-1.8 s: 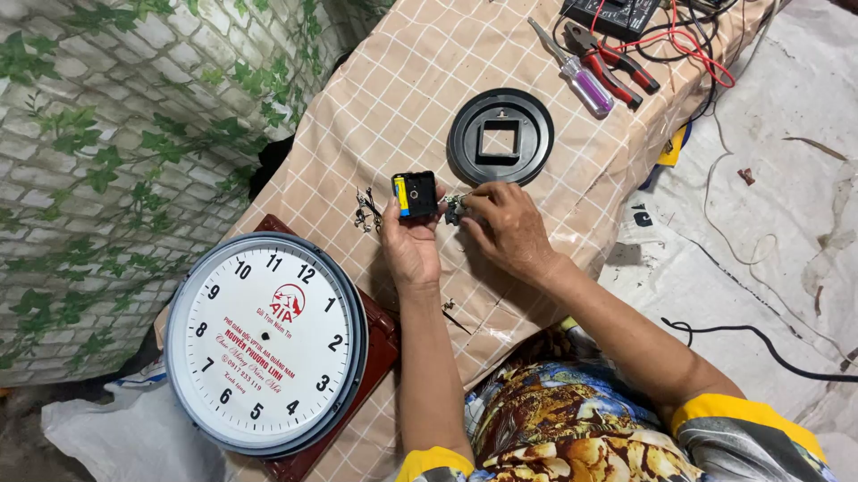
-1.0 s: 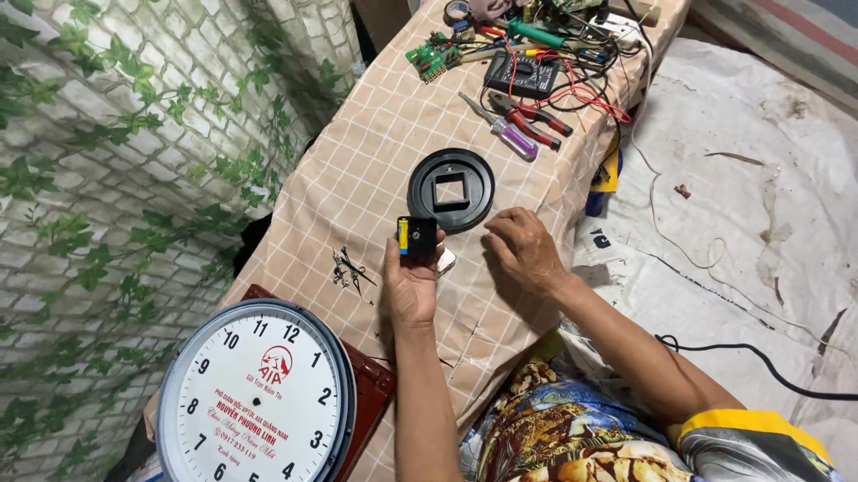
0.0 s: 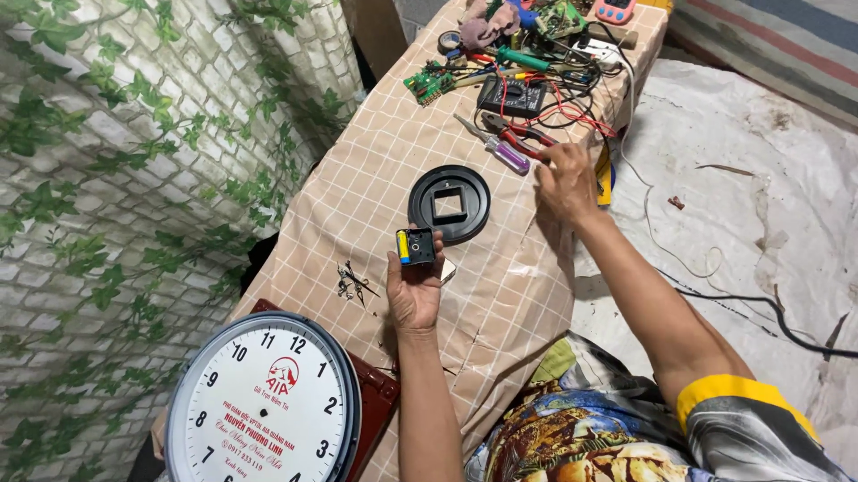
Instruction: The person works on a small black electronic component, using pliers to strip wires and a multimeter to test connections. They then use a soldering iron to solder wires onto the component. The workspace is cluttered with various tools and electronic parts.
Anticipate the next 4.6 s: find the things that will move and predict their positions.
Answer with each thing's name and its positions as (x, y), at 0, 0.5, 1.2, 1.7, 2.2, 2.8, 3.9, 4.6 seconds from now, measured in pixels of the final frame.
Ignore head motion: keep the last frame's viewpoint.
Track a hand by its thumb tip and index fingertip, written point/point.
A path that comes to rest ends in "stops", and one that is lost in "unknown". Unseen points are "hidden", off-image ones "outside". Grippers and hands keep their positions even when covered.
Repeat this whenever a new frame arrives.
black square clock movement: (417, 246) (421, 252) (424, 248) (424, 232) (439, 225) (451, 218) (443, 214) (436, 215)
red-handled pliers: (517, 134) (517, 134) (517, 134) (517, 134) (517, 134) (511, 129) (518, 183) (487, 235)
yellow and blue AA battery: (402, 248) (405, 249) (412, 249) (411, 234) (429, 229) (436, 222) (430, 215) hidden
left hand: (390, 253)/(412, 228) (385, 255)/(420, 231) (403, 253)/(422, 230) (398, 238)/(424, 216) (419, 232)/(435, 212) (427, 222)/(449, 205) (424, 211)/(434, 201) (429, 204)/(446, 197)
right hand: (541, 166)/(540, 156) (533, 163)/(532, 134) (529, 157)/(532, 129) (505, 164)/(512, 146) (517, 153)/(518, 143) (524, 155)/(535, 132) (516, 194)/(522, 192) (490, 239)/(491, 248)

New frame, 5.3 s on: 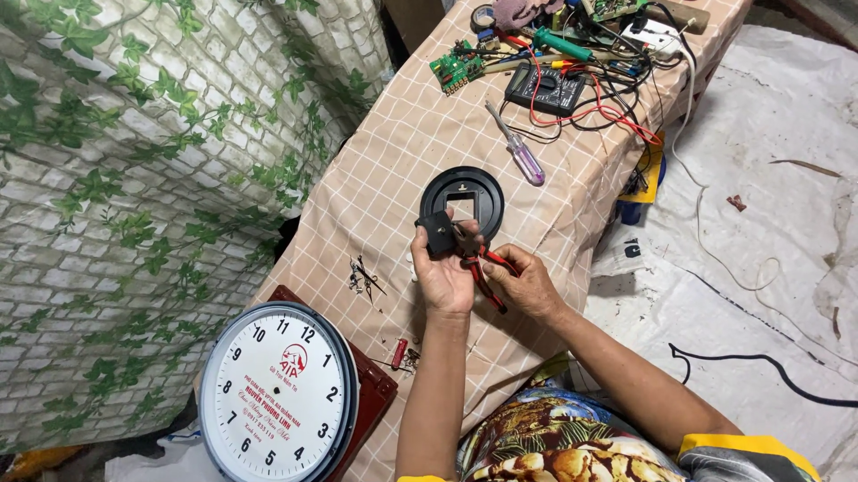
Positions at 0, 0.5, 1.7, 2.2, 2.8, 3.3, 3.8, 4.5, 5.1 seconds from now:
left hand: (418, 230)/(450, 211) (412, 232)/(439, 217) (424, 222)/(454, 207) (425, 225)/(457, 217) (450, 243)/(436, 199) (433, 237)/(445, 208) (454, 270)/(437, 213) (440, 259)/(438, 211) (427, 238)/(449, 230)
right hand: (480, 266)/(488, 267) (492, 254)/(495, 247) (461, 283)/(473, 247) (469, 287)/(473, 251) (478, 296)/(474, 264) (481, 302)/(478, 264) (483, 302)/(481, 264) (482, 299)/(482, 260) (478, 297)/(485, 258)

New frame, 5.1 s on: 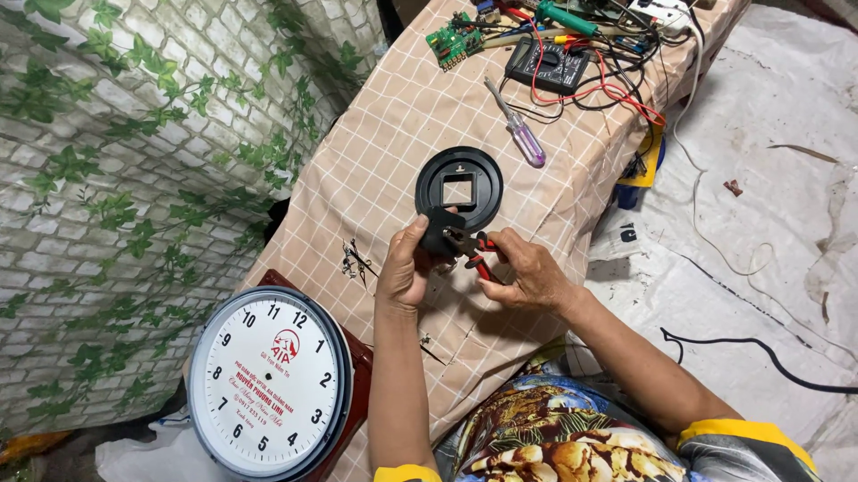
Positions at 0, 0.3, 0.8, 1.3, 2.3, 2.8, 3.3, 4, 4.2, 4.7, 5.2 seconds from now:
left hand: (424, 220)/(447, 212) (446, 243)/(432, 194) (419, 235)/(430, 192) (413, 218)/(445, 214) (414, 216)/(446, 213) (414, 208)/(444, 203) (432, 249)/(429, 195) (432, 230)/(431, 186) (413, 209)/(445, 205) (421, 217)/(433, 189) (436, 222)/(436, 181)
right hand: (476, 282)/(484, 241) (481, 286)/(476, 256) (477, 285)/(479, 245) (473, 284)/(482, 244) (470, 288)/(473, 245) (471, 288)/(475, 247) (475, 290)/(472, 257) (480, 285)/(476, 252) (471, 280)/(477, 239) (478, 282)/(476, 248) (481, 281)/(478, 248)

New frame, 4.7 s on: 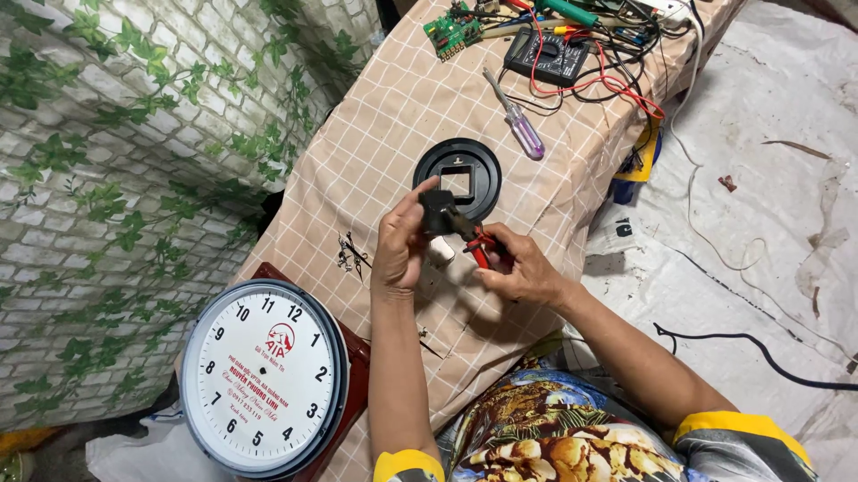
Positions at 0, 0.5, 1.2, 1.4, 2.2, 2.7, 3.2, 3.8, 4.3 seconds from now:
black square clock movement: (437, 212) (442, 209) (438, 219) (436, 225) (444, 218) (441, 229) (447, 227) stops
red-handled pliers: (477, 241) (481, 239) (477, 243) (473, 244) (481, 244) (480, 250) (491, 252) stops
left hand: (420, 207)/(432, 179) (435, 212)/(435, 171) (428, 212)/(440, 182) (411, 197)/(446, 191) (429, 238)/(438, 180) (426, 211)/(451, 197) (434, 217)/(452, 198) (430, 222)/(443, 198) (448, 237)/(438, 195)
right hand: (476, 274)/(474, 240) (479, 273)/(476, 240) (475, 278)/(476, 240) (472, 276)/(478, 234) (480, 279)/(480, 241) (479, 278)/(485, 237) (497, 250)/(492, 238) (490, 261)/(489, 243) (481, 269)/(487, 243)

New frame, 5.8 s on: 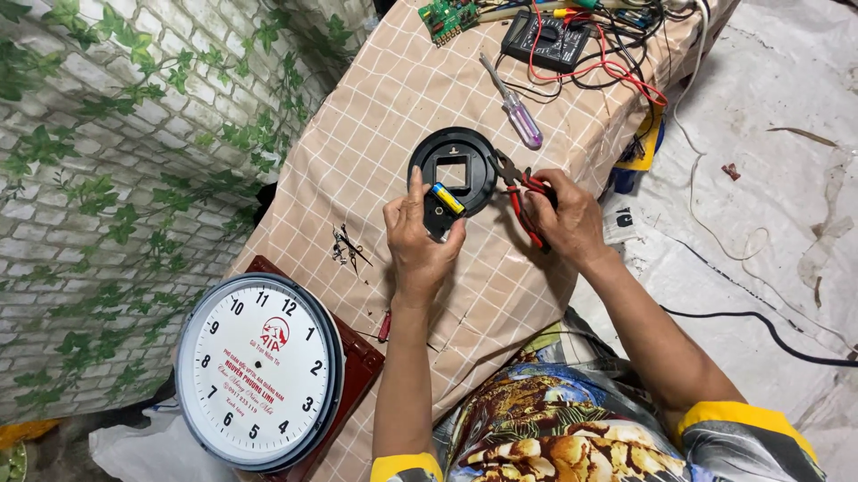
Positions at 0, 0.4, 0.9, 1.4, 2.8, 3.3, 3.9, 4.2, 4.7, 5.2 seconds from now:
black square clock movement: (441, 212) (442, 187) (440, 182) (441, 194) (444, 226) (448, 247) (446, 239) (442, 233) (439, 227) (443, 223)
red-handled pliers: (520, 190) (519, 177) (519, 170) (498, 137) (464, 142) stops
yellow and blue AA battery: (448, 198) (445, 173) (443, 168) (444, 177) hidden (462, 244) (453, 225) (443, 215) stops
purple-handled screwdriver: (512, 103) (512, 103) (512, 103) (505, 95) (507, 80) stops
left hand: (459, 221)/(416, 171) (461, 194)/(419, 149) (460, 186)/(419, 150) (462, 196)/(419, 154) (465, 239)/(431, 174) (466, 268)/(425, 189) (469, 254)/(413, 193) (432, 224)/(436, 200) (446, 225)/(429, 194) (456, 223)/(433, 190)
right hand: (531, 191)/(532, 175) (531, 183)/(532, 170) (529, 180)/(531, 164) (515, 150)/(521, 135) (467, 231)/(440, 200) (479, 240)/(447, 209) (462, 233)/(454, 205) (454, 215)/(442, 198) (448, 206)/(437, 191) (454, 210)/(438, 194)

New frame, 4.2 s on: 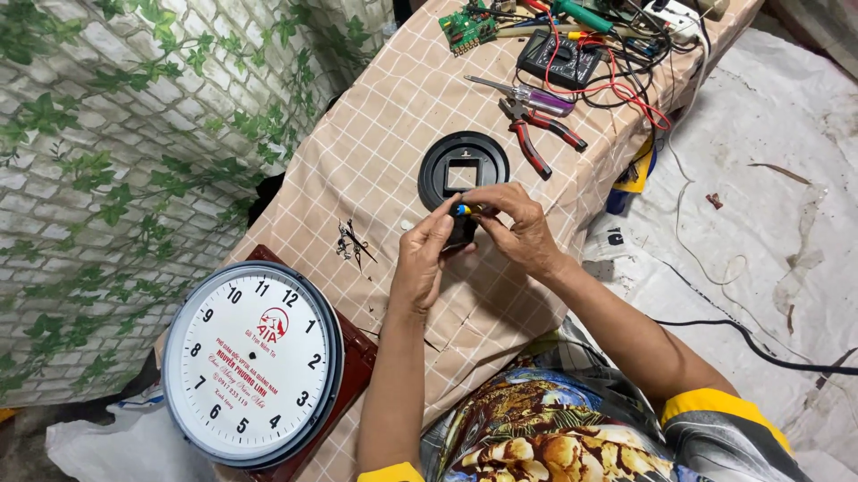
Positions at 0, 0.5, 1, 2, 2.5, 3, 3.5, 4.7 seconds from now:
black square clock movement: (459, 229) (457, 222) (461, 219) (467, 226) (448, 209) (454, 182) (454, 174) (470, 170)
yellow and blue AA battery: (465, 209) (464, 208) (470, 208) (471, 203) (485, 96) (477, 72) (493, 58) (493, 58)
left hand: (451, 219)/(454, 196) (464, 221)/(448, 190) (473, 220)/(452, 187) (458, 215)/(450, 192) (428, 202)/(438, 187) (437, 181)/(440, 170) (436, 170)/(437, 161) (460, 187)/(448, 160)
right hand: (472, 212)/(464, 193) (468, 202)/(458, 187) (473, 206)/(459, 190) (472, 205)/(459, 190) (489, 106)/(487, 96) (482, 91)/(488, 74) (477, 124)/(469, 119) (489, 171)/(484, 163)

